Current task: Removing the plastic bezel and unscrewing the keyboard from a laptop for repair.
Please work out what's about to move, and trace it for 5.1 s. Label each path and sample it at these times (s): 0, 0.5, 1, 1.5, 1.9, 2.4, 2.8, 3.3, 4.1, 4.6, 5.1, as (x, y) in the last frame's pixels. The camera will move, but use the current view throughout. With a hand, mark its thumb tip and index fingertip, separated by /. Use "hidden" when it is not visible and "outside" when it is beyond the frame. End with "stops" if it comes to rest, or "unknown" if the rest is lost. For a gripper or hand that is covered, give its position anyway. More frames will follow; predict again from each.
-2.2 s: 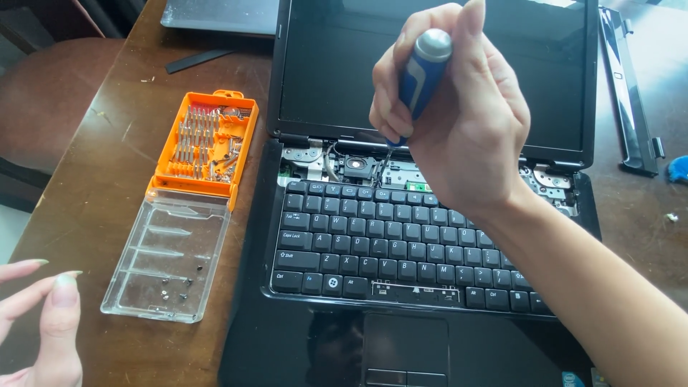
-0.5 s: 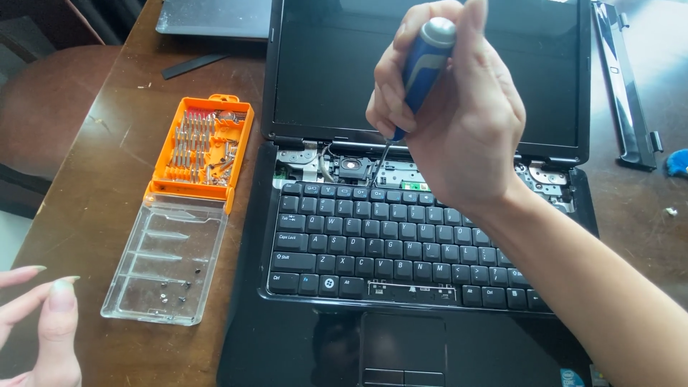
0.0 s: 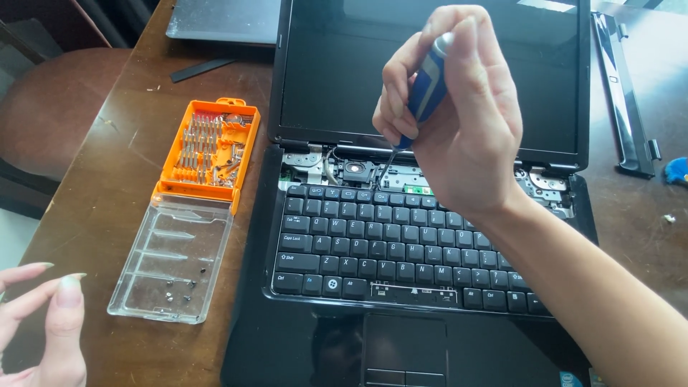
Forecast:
blue and grey screwdriver: (421, 99) (445, 95) (461, 111) (562, 67) (478, 154) (550, 182) (537, 171) (534, 173) (549, 173) (547, 174) (552, 172)
tiny dark screw: hidden (376, 189) (346, 258) (251, 282) (200, 293) (194, 283) hidden hidden hidden hidden hidden
right hand: (479, 37)/(417, 54) (513, 23)/(451, 46) (556, 12)/(474, 58) outside/(539, 60) (452, 166)/(454, 172) (508, 200)/(507, 203) (506, 198)/(509, 204) (506, 200)/(501, 203) stops

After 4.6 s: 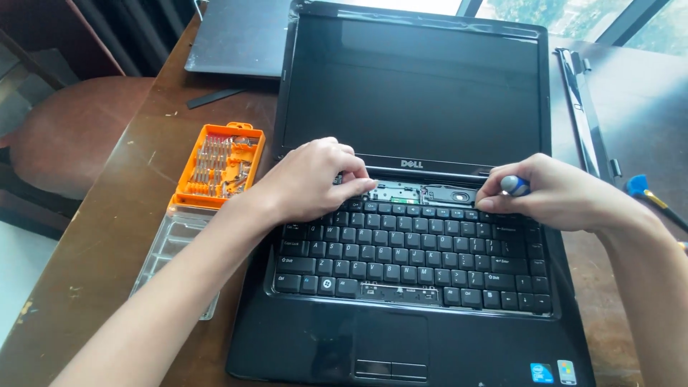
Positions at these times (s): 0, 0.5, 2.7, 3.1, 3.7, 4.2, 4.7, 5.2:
blue and grey screwdriver: (516, 186) (521, 185) hidden hidden outside (673, 125) (615, 277) (588, 268)
black laptop keyboard: (412, 255) (412, 255) hidden hidden (639, 130) stops
left hand: (373, 186)/(357, 194) (379, 197)/(364, 197) (253, 166)/(253, 167) (248, 167)/(245, 171) (251, 176)/(250, 176) (347, 281)/(329, 181) (343, 294)/(339, 196) (339, 310)/(351, 208)

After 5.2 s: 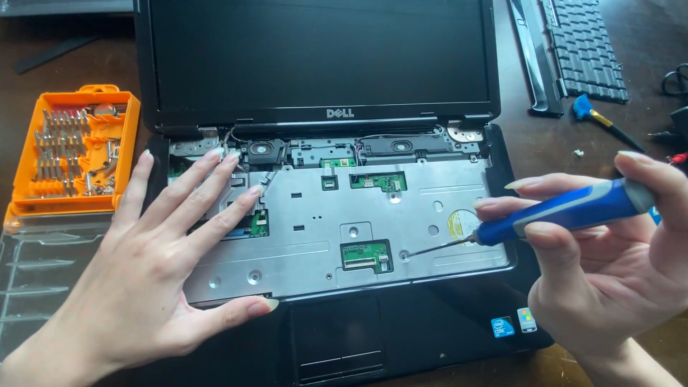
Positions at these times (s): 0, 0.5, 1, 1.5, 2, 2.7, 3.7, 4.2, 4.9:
blue and grey screwdriver: (543, 217) (498, 200) (493, 225) (501, 222) (490, 220) (489, 214) (499, 216) (495, 206) (499, 212)
left hand: (268, 311)/(260, 185) (272, 337)/(264, 193) (274, 331)/(264, 193) (276, 328)/(264, 191) stops
right hand: (525, 218)/(602, 160) (461, 223)/(533, 133) (505, 205)/(530, 161) (537, 196)/(515, 164) (469, 167)/(490, 149) (442, 205)/(466, 169) (464, 220)/(465, 175) (455, 217)/(472, 178) (462, 222)/(465, 155)

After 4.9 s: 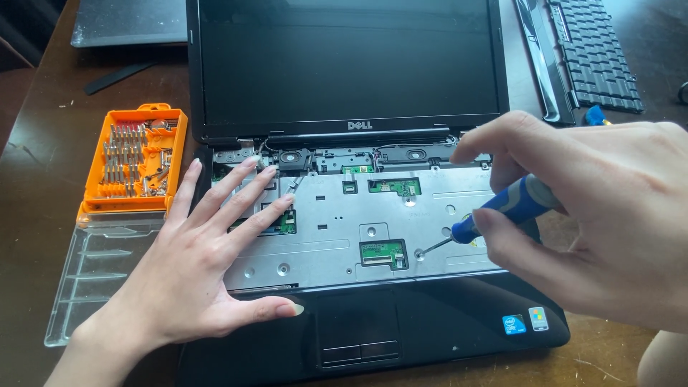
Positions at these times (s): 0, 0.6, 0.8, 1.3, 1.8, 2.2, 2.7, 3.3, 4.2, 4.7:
blue and grey screwdriver: (500, 212) (492, 203) (479, 201) (492, 210) (500, 206) (497, 208) (485, 203) (493, 209) (492, 202) (493, 207)
right hand: (466, 221)/(468, 162) (457, 201)/(470, 171) (463, 214)/(457, 168) (444, 241)/(458, 190) (460, 203)/(462, 153) (462, 206)/(459, 168) (460, 221)/(453, 154) (464, 199)/(467, 182) (464, 208)/(454, 152) (463, 219)/(454, 174)

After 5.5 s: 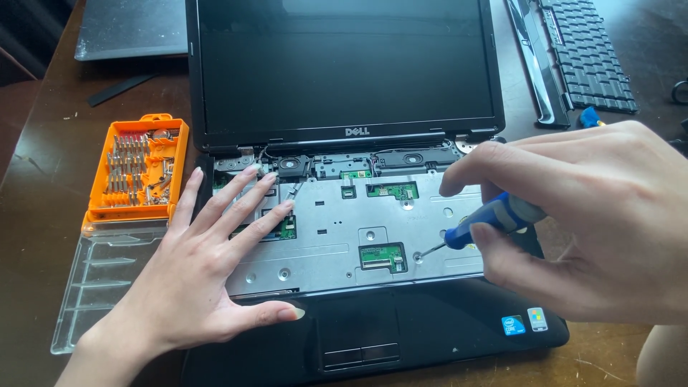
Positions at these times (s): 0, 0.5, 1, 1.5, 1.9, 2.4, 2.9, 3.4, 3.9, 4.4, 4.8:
blue and grey screwdriver: (488, 219) (483, 214) (492, 211) (492, 213) (493, 215) (485, 206) (501, 203) (549, 165) (455, 248) (445, 258) (452, 246)
right hand: (467, 231)/(453, 193) (456, 227)/(453, 191) (448, 225)/(448, 181) (461, 212)/(446, 163) (465, 213)/(450, 168) (458, 211)/(454, 165) (475, 199)/(473, 168) (491, 173)/(483, 148) (428, 264)/(437, 249) (435, 269)/(435, 256) (432, 266)/(429, 244)

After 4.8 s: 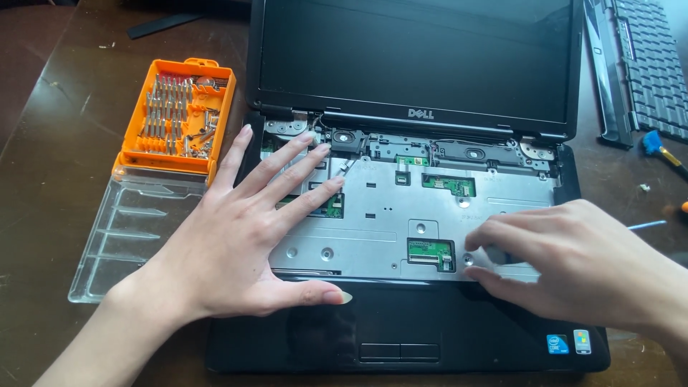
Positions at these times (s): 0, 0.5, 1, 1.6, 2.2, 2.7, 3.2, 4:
blue and grey screwdriver: (501, 254) (613, 261) (637, 262) (628, 257) (625, 241) (632, 259) (637, 259) outside
right hand: (475, 272)/(476, 248) (672, 258)/(608, 220) (652, 264)/outside (627, 259)/outside (680, 261)/outside outside outside outside

